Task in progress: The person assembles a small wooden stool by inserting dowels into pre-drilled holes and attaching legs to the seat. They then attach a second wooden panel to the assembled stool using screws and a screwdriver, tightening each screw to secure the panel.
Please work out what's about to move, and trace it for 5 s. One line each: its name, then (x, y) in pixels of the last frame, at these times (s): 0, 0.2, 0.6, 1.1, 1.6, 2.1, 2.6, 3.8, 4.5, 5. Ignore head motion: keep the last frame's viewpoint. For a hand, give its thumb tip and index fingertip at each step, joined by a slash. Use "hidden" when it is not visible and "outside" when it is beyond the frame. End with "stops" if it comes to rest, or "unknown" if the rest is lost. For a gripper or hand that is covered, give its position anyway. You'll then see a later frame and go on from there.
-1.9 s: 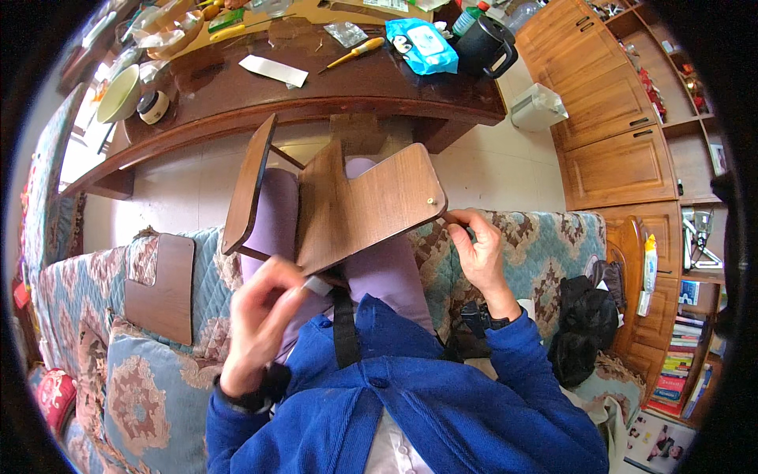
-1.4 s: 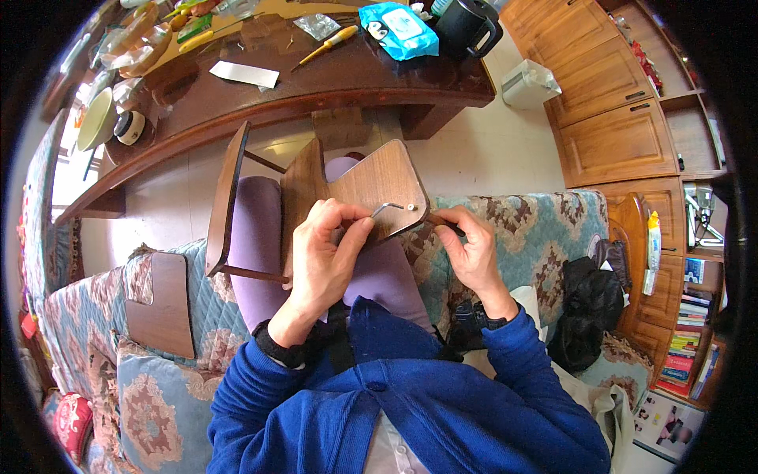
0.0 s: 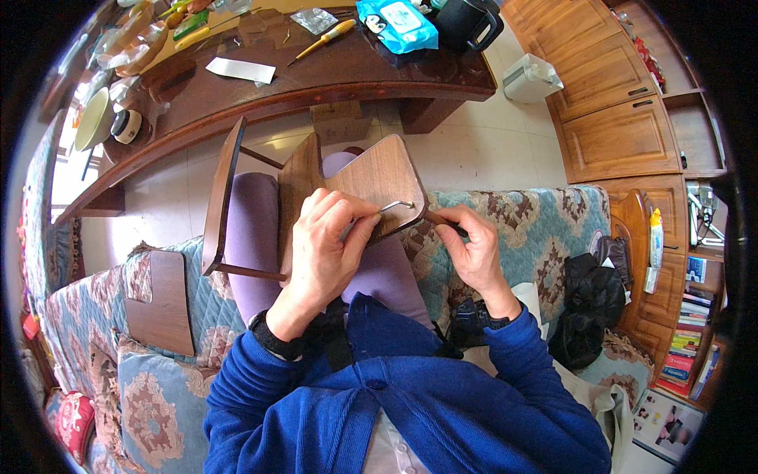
wooden stool frame with L-shaped panels: (335, 184) (334, 184) (335, 184) (341, 179) (364, 164) (308, 169) (344, 184) (367, 179) (358, 190) (381, 163)
small metal hex key: (392, 204) (392, 203) (393, 204) (395, 206) (396, 195) (391, 203) (385, 211) (424, 244) (506, 149) (506, 149)
wooden dowel leg: (448, 223) (447, 222) (447, 223) (448, 223) (444, 222) (435, 221) (428, 219) (420, 216) (419, 223) (429, 237)
left hand: (373, 219)/(370, 215) (372, 218)/(369, 216) (371, 218)/(369, 215) (374, 218)/(380, 206) (384, 194)/(383, 185) (428, 181)/(451, 162) (389, 252)/(384, 237) (391, 246)/(417, 244) (345, 227)/(347, 210) (410, 237)/(430, 222)
right hand: (436, 227)/(440, 215) (436, 227)/(439, 215) (436, 227)/(439, 214) (437, 228)/(439, 215) (437, 225)/(437, 214) (436, 230)/(434, 216) (429, 227)/(426, 215) (427, 224)/(421, 212) (425, 236)/(424, 225) (421, 244)/(415, 231)

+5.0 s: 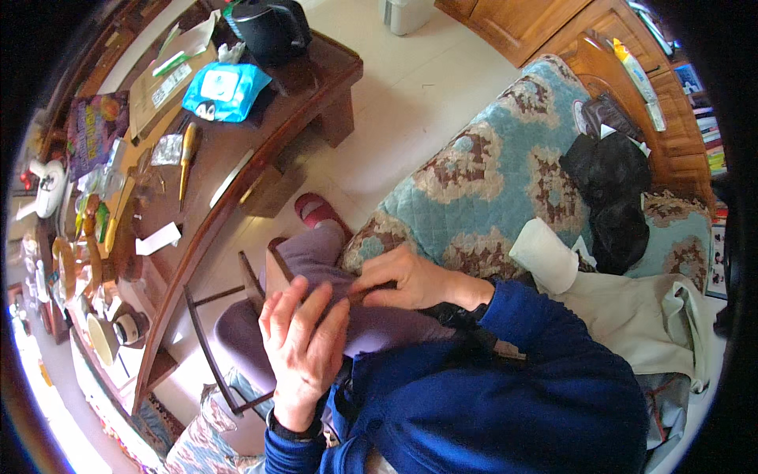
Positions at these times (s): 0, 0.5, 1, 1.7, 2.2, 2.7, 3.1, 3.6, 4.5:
wooden stool frame with L-shaped panels: (274, 275) (257, 267) (213, 243) (278, 211) (267, 246) (247, 211) (192, 190) (192, 294) (231, 332)
small metal hex key: (429, 85) (429, 85) (429, 85) (429, 85) (439, 80) (432, 64) (421, 40) (274, 341) (262, 365)
wooden dowel leg: (370, 290) (343, 288) (285, 151) (263, 220) (257, 216) (251, 212) (241, 156) (268, 312) (275, 319)
left hand: (340, 321)/(342, 303) (315, 325)/(316, 311) (258, 177)/(252, 167) (225, 224)/(215, 233) (153, 223)/(136, 228) (202, 231)/(199, 223) (227, 193)/(219, 175) (235, 325)/(225, 317) (285, 358)/(270, 363)
right hand: (364, 306)/(354, 294) (470, 287)/(490, 278) (474, 266)/(483, 268) (447, 76)/(443, 79) (444, 87)/(445, 85) (450, 139)/(451, 140) (434, 48)/(431, 55) (295, 352)/(294, 340) (297, 348)/(281, 344)

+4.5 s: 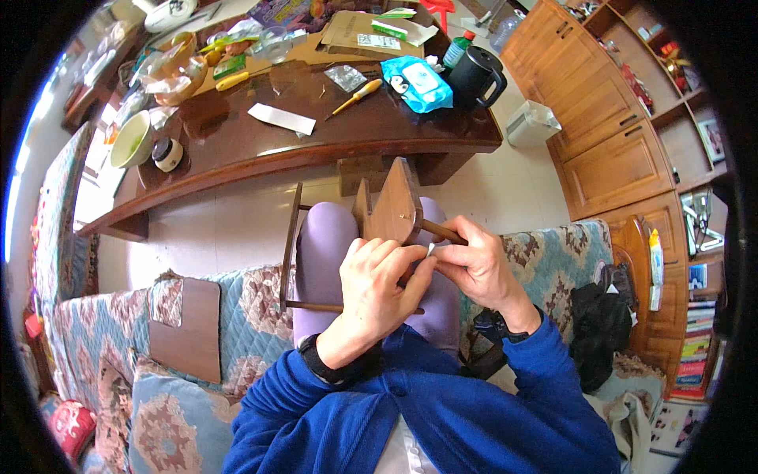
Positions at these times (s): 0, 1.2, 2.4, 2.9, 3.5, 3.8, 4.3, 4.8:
wooden stool frame with L-shaped panels: (385, 219) (402, 242) (403, 214) (406, 212) (407, 213) (411, 245) stops
small metal hex key: (431, 249) (394, 226) (416, 224) (416, 223) (424, 227) (423, 228) (404, 224) (403, 202)
wooden dowel leg: (445, 232) (459, 234) (468, 226) (465, 229) (472, 229) (469, 233) (460, 233) (457, 234)
left hand: (430, 263)/(421, 257) (384, 226)/(390, 220) (410, 226)/(407, 224) (410, 228)/(406, 224) (415, 232)/(414, 224) (408, 227)/(421, 214) (394, 218)/(396, 230) (411, 206)/(401, 234)
right hand: (433, 266)/(430, 253) (452, 245)/(457, 226) (471, 237)/(472, 218) (467, 240)/(469, 220) (471, 242)/(474, 222) (471, 246)/(469, 229) (466, 245)/(463, 228) (465, 251)/(468, 229)

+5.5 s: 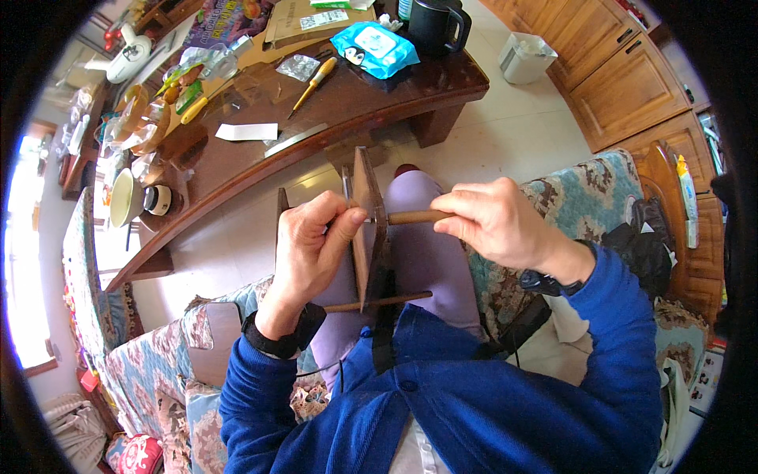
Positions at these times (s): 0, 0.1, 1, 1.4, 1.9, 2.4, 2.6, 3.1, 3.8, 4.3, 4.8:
wooden stool frame with L-shaped panels: (366, 243) (371, 250) (373, 245) (373, 248) (375, 255) (362, 200) (376, 252) (378, 241) (379, 268) (361, 254) (368, 267)
small metal hex key: (351, 196) (366, 202) (376, 219) (376, 211) (380, 215) (373, 186) (381, 184) (355, 169) (359, 166) (355, 172) (378, 187)
wooden dowel leg: (423, 217) (434, 223) (424, 215) (429, 224) (432, 232) (429, 210) (432, 206) (415, 197) (411, 198) (415, 196) (422, 218)
left hand: (364, 214)/(347, 227) (379, 224)/(361, 230) (371, 212)/(355, 228) (373, 218)/(359, 228) (387, 226)/(365, 237) (383, 204)/(366, 229) (389, 213)/(369, 220) (365, 188)/(365, 203) (366, 190)/(359, 205) (357, 190)/(350, 212) (380, 216)/(364, 224)
right hand: (439, 230)/(437, 212) (441, 233)/(442, 241) (443, 235)/(441, 201) (430, 222)/(431, 249) (430, 234)/(422, 244) (445, 213)/(428, 193) (440, 218)/(432, 205) (427, 200)/(412, 178) (417, 202)/(402, 181) (427, 210)/(410, 180) (429, 218)/(431, 246)

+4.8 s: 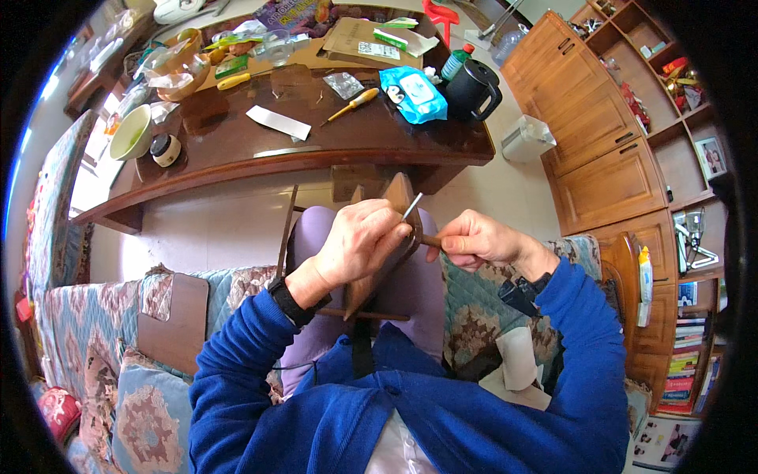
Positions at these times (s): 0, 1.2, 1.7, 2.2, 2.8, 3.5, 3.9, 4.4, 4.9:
wooden stool frame with L-shaped panels: (377, 273) (372, 252) (372, 255) (367, 270) (369, 264) (363, 256) (369, 271) (364, 265) (364, 261)
small metal hex key: (412, 206) hidden (392, 230) (398, 228) (387, 224) hidden hidden (410, 208) (400, 209)
wooden dowel leg: (435, 242) hidden (427, 230) (420, 221) (422, 224) (435, 224) (450, 212) (434, 217) (430, 220)
left hand: (407, 230)/(390, 232) (462, 254)/(419, 166) (365, 192)/(371, 198) (403, 213)/(387, 243) (401, 245)/(380, 251) (385, 226)/(386, 217) (405, 217)/(393, 201) (401, 190)/(377, 211) (399, 194)/(386, 219)
right hand: (441, 243)/(435, 267) (431, 239)/(445, 239) (421, 240)/(443, 238) (417, 231)/(441, 231) (419, 233)/(441, 234) (436, 230)/(451, 234) (448, 216)/(464, 224) (435, 223)/(451, 227) (426, 225)/(450, 230)

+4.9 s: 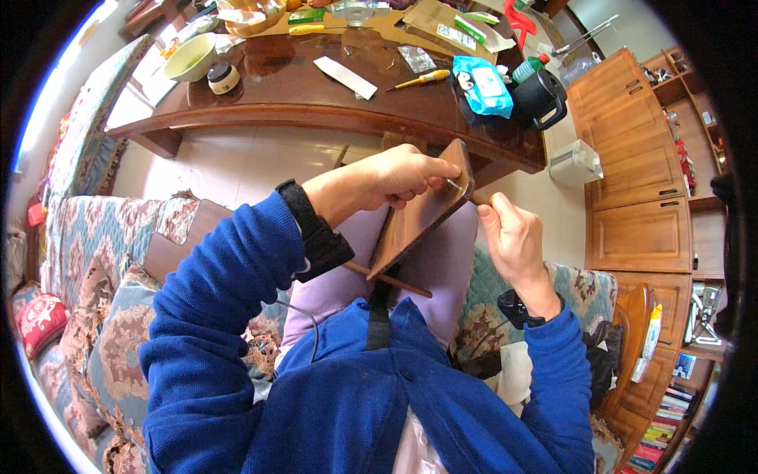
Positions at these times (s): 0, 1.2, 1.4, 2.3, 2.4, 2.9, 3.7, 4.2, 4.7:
wooden stool frame with L-shaped panels: (406, 225) (412, 223) (408, 228) (413, 214) (411, 212) (411, 202) (493, 187) (504, 191) (497, 208)
small metal hex key: (454, 184) (477, 166) hidden hidden hidden hidden hidden hidden hidden
wooden dowel leg: (481, 201) (480, 205) (478, 206) (490, 205) (500, 213) (500, 187) (511, 195) (519, 201) (435, 228)
left hand: (457, 169)/(437, 190) (472, 179)/(465, 166) (465, 197)/(458, 181) (347, 81)/(352, 85) (277, 94)/(288, 97) (310, 206)/(313, 225) (375, 222)/(386, 220) (403, 209)/(410, 206) (383, 185)/(401, 217)
right hand: (477, 205)/(497, 219) (475, 210)/(491, 221) (474, 213)/(489, 222) (503, 214)/(502, 202) (560, 215)/(529, 193) (393, 232)/(406, 208) (499, 228)/(496, 216) (516, 239)/(512, 216) (492, 256)/(483, 228)

